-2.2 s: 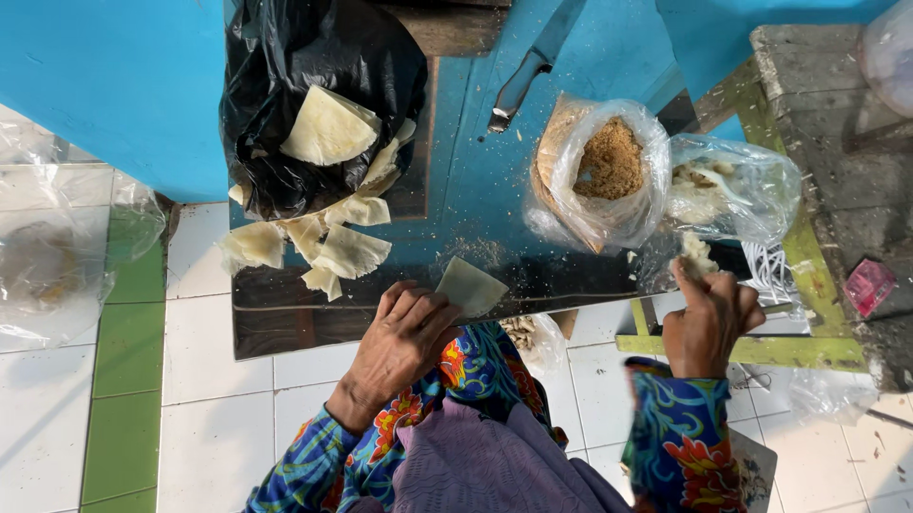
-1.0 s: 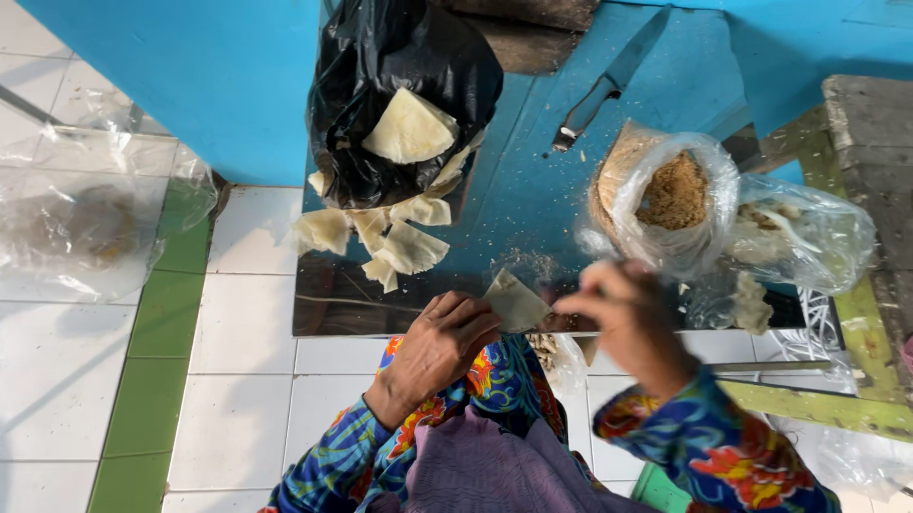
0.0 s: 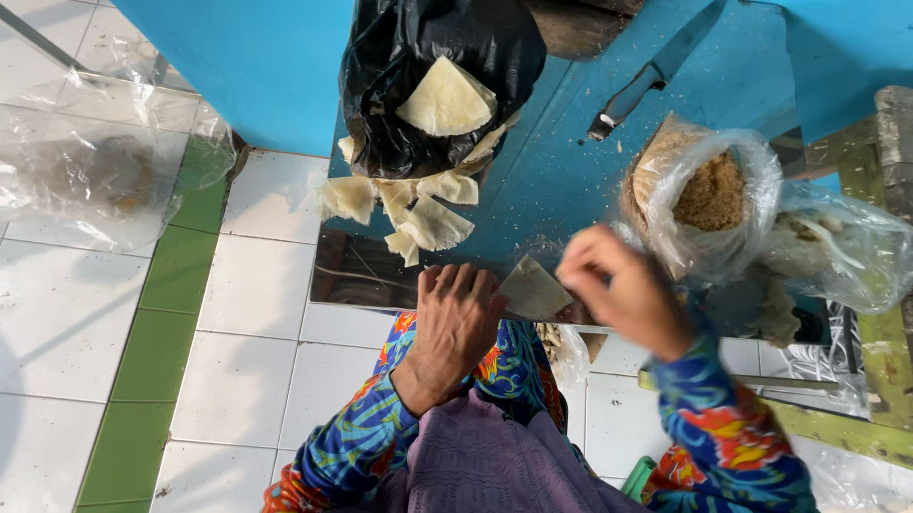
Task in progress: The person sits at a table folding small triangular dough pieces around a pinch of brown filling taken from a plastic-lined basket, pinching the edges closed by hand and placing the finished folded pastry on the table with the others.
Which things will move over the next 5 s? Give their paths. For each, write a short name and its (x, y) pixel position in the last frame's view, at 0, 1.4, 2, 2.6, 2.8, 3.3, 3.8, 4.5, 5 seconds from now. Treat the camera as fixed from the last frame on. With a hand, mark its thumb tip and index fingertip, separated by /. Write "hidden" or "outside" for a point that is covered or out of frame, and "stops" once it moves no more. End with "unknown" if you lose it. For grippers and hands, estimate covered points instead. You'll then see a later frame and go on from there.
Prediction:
thin triangular dough wrapper: (532, 291) (532, 285) (531, 277) (530, 274) (534, 272) (534, 281) (521, 265) (617, 271) (617, 271)
thin triangular dough wrapper: (437, 225) (437, 225) (437, 225) (437, 225) (437, 225) (437, 225) (438, 223) (522, 275) (518, 281)
left hand: (506, 297)/(491, 289) (509, 315)/(527, 292) (518, 312)/(527, 283) (514, 297)/(524, 276) (510, 298)/(519, 275) (511, 320)/(514, 280) (434, 251)/(430, 233) (510, 312)/(515, 288) (499, 329)/(511, 297)
right hand: (577, 270)/(582, 262) (549, 317)/(552, 269) (551, 299)/(549, 257) (547, 290)/(549, 243) (548, 285)/(547, 247) (561, 309)/(554, 268) (530, 273)/(535, 221) (771, 336)/(754, 295) (767, 337)/(747, 317)

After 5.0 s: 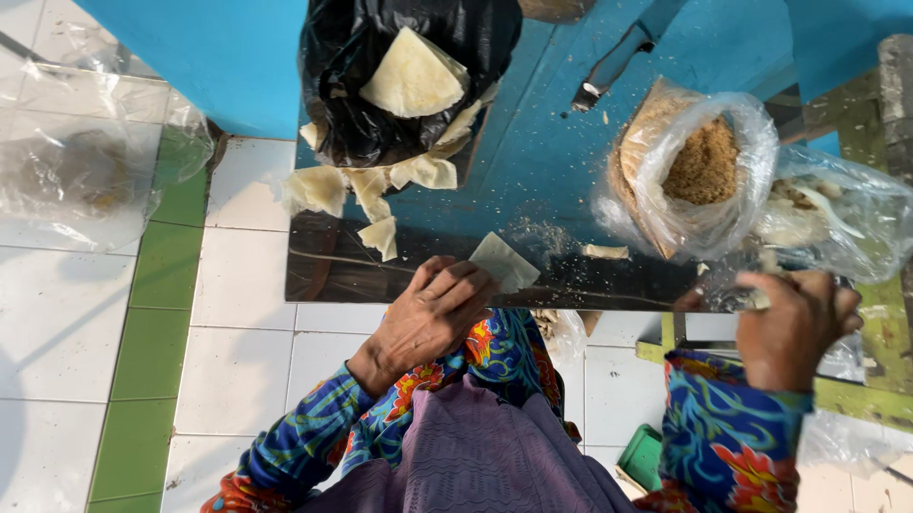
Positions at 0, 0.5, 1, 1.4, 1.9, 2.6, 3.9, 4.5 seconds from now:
left hand: (486, 314)/(496, 281) (481, 310)/(499, 283) (484, 311)/(498, 284) (475, 318)/(494, 290) (475, 294)/(470, 272) (472, 287)/(475, 278) (483, 277)/(492, 257) (481, 260)/(483, 256)
right hand: (763, 307)/(742, 287) (551, 266)/(501, 243) (516, 277)/(507, 227) (614, 272)/(561, 268) (673, 166)/(688, 135) (502, 271)/(498, 249) (509, 267)/(500, 213) (509, 258)/(504, 199)

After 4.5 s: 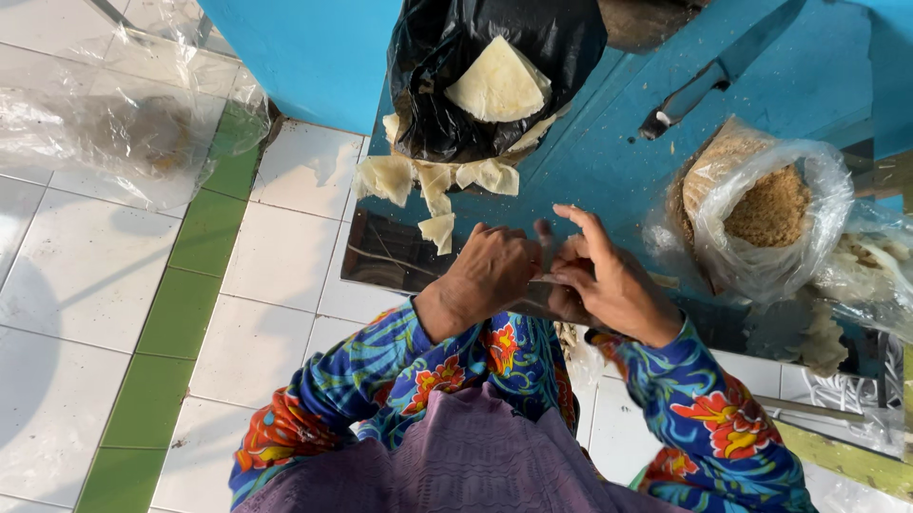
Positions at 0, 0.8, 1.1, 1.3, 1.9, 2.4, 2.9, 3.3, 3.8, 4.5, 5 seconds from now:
thin triangular dough wrapper: (546, 271) (547, 261) (546, 256) (537, 247) (676, 266) (699, 279) stops
thin triangular dough wrapper: hidden hidden hidden hidden hidden hidden hidden hidden (539, 271) (583, 282) (570, 292)
small stack of dough wrappers: (498, 84) (498, 84) (498, 84) (498, 84) (503, 82) (540, 252) (523, 258) (527, 257) (526, 250) (489, 241) (489, 241)
left hand: (526, 270)/(528, 267) (522, 289)/(532, 263) (538, 268)/(535, 217) (505, 183)/(500, 140) (480, 88)/(475, 58) (511, 219)/(515, 204) (506, 261)/(496, 218) (507, 259)/(513, 230) (523, 259)/(518, 226) (550, 328)/(563, 294) (532, 325)/(556, 307)
right hand: (556, 273)/(560, 214) (564, 277)/(564, 233) (566, 281)/(563, 215) (558, 256)/(560, 197) (679, 280)/(702, 231) (601, 259)/(626, 215) (534, 270)/(544, 225) (530, 274)/(551, 222) (560, 260)/(588, 211) (689, 334)/(702, 298) (797, 386)/(791, 341)

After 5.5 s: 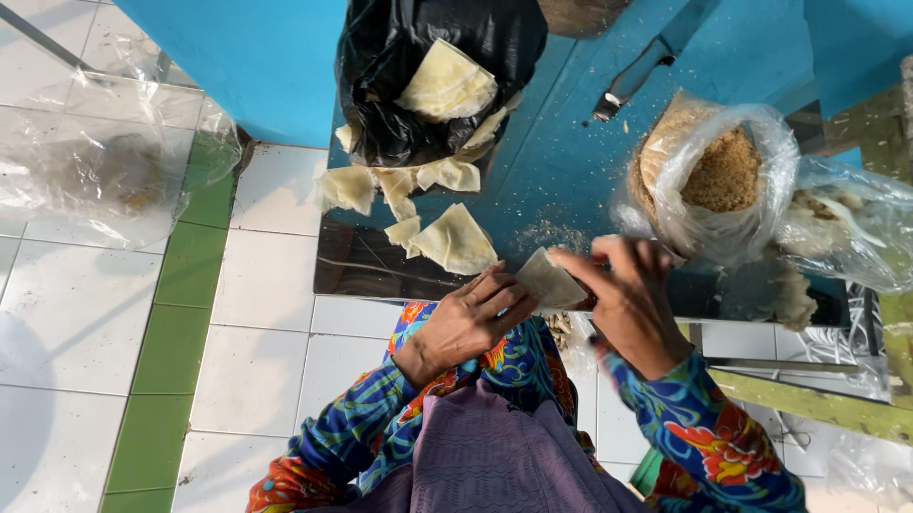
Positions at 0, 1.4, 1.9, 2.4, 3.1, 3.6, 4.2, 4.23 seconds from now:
left hand: (510, 320)/(537, 297) (511, 314)/(531, 294) (519, 313)/(531, 295) (524, 313)/(526, 298) (522, 310)/(526, 295) (513, 319)/(529, 298) (527, 297)/(535, 283) (525, 296)/(536, 279)
right hand: (611, 283)/(562, 257) (570, 278)/(537, 250) (727, 212)/(703, 190) (709, 166)/(707, 130) (567, 309)/(563, 284) (581, 304)/(557, 287) (554, 295)/(564, 226) (553, 295)/(563, 222)

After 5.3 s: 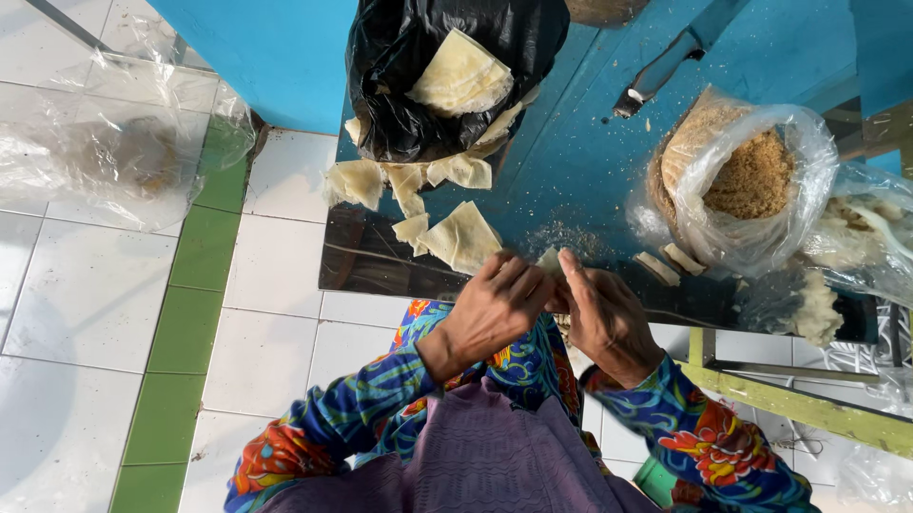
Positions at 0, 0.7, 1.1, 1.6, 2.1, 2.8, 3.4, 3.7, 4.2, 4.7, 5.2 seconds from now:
thin triangular dough wrapper: (552, 266) (554, 259) (558, 266) (553, 248) (588, 251) (649, 256) stops
thin triangular dough wrapper: hidden hidden hidden hidden hidden (531, 258) (608, 239) (563, 258) (569, 278) stops
small stack of dough wrappers: (464, 238) (464, 238) (464, 238) (464, 238) (477, 236) (511, 251) (484, 234) (453, 226) stops
left hand: (538, 302)/(544, 283) (533, 288)/(539, 267) (534, 295)/(541, 268) (506, 256)/(503, 228) (468, 241)/(466, 227) (530, 237)/(539, 215) (470, 231)/(492, 201) (508, 284)/(522, 261) (532, 316)/(539, 291) (521, 300)/(537, 285) (548, 296)/(536, 276)
right hand: (565, 286)/(571, 244) (563, 279)/(571, 227) (576, 280)/(575, 238) (586, 275)/(576, 200) (631, 259)/(660, 207) (544, 251)/(595, 176) (627, 246)/(646, 192) (579, 283)/(578, 236) (610, 263)/(560, 228) (749, 211)/(729, 182) (736, 169)/(749, 148)

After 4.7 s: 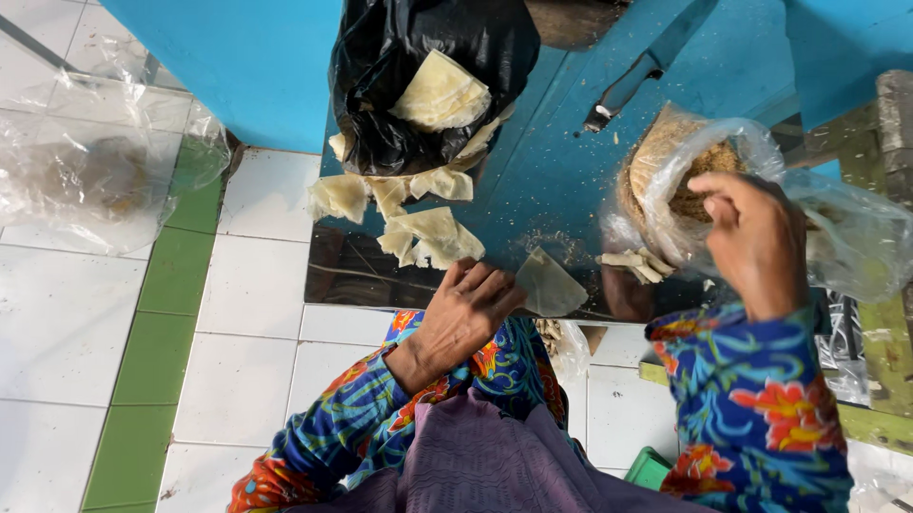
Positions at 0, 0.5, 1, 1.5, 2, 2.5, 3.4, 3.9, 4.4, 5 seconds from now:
thin triangular dough wrapper: (546, 285) (546, 285) (542, 279) (552, 283) (554, 283) (546, 274) (543, 276) (550, 266) (541, 263) (532, 246)
left hand: (503, 308)/(518, 293) (529, 303)/(517, 284) (516, 293)/(509, 288) (528, 307)/(527, 290) (521, 317)/(540, 297) (533, 304)/(541, 280) (531, 286)/(531, 268) (523, 284)/(532, 265) (518, 307)/(520, 281) (432, 231)/(436, 213)
right hand: (710, 217)/(690, 190) (696, 179)/(706, 160) (576, 302)/(550, 275) (588, 292)/(585, 239) (587, 295)/(581, 238) (555, 307)/(557, 244) (560, 284)/(552, 226) (560, 270)/(562, 218) (567, 288)/(555, 253) (548, 256)/(557, 202)

